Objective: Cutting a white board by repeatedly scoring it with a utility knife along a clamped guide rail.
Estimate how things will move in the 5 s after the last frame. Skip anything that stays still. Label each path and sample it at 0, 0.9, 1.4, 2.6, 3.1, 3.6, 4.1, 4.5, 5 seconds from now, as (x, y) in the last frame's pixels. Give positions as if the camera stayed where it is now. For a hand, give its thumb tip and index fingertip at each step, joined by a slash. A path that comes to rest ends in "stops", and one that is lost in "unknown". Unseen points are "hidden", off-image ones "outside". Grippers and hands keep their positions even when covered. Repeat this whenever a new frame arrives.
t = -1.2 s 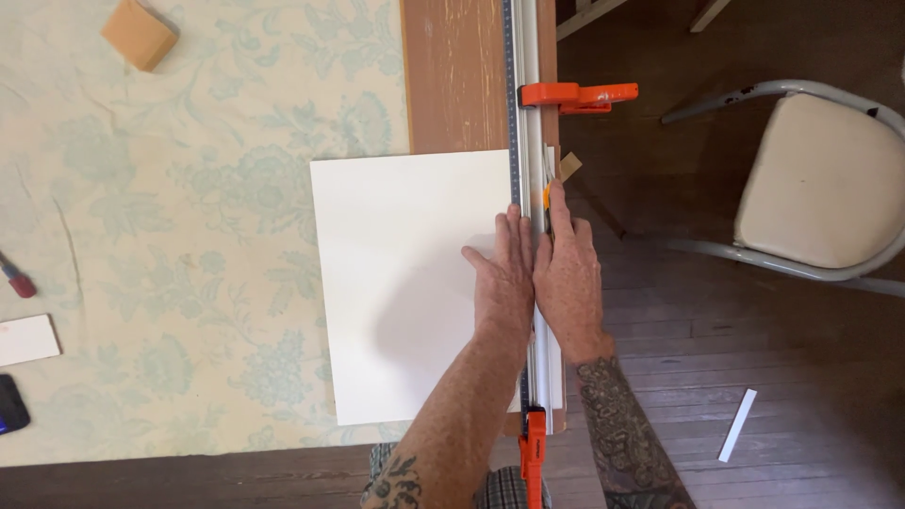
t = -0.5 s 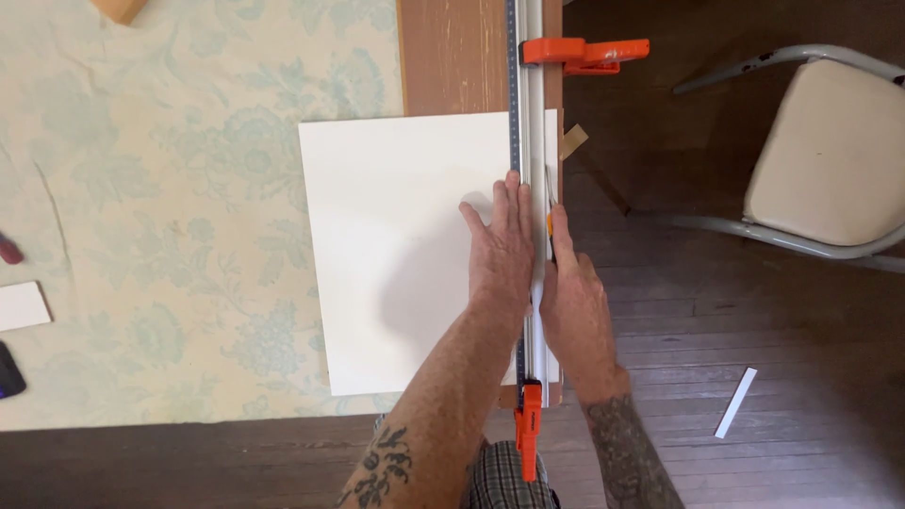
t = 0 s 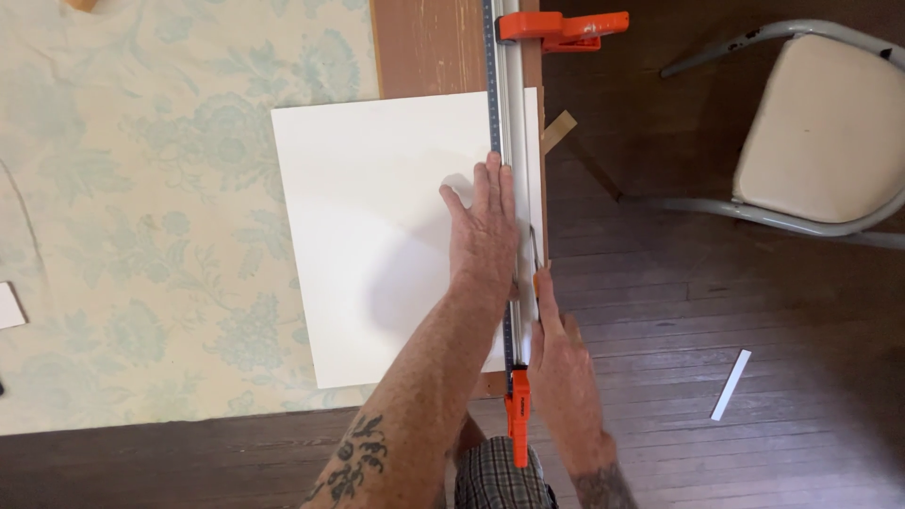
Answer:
yellow and black utility knife: (537, 281) (566, 414) (535, 131) (533, 156) (535, 230) (539, 337) (551, 439) (539, 165) (528, 134)
right hand: (533, 326)/(546, 271) (560, 451)/(573, 394) (535, 176)/(544, 116) (533, 206)/(537, 139) (535, 279)/(540, 214) (534, 387)/(546, 328) (551, 475)/(562, 421) (538, 215)/(550, 151) (528, 179)/(536, 117)

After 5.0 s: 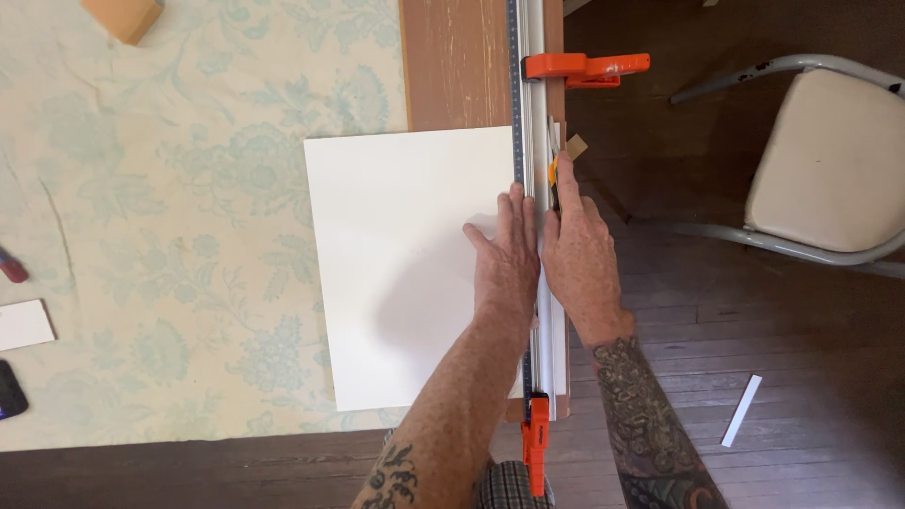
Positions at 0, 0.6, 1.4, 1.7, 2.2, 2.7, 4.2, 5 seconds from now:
yellow and black utility knife: (553, 171) (552, 207) (558, 355) (562, 429) (587, 333) (556, 174) (561, 379) (577, 265)
right hand: (552, 214)/(561, 155) (555, 253)/(560, 188) (555, 409)/(563, 347) (562, 476)/(567, 420) (578, 384)/(603, 325) (552, 218)/(564, 157) (552, 430)/(568, 371) (572, 315)/(593, 254)

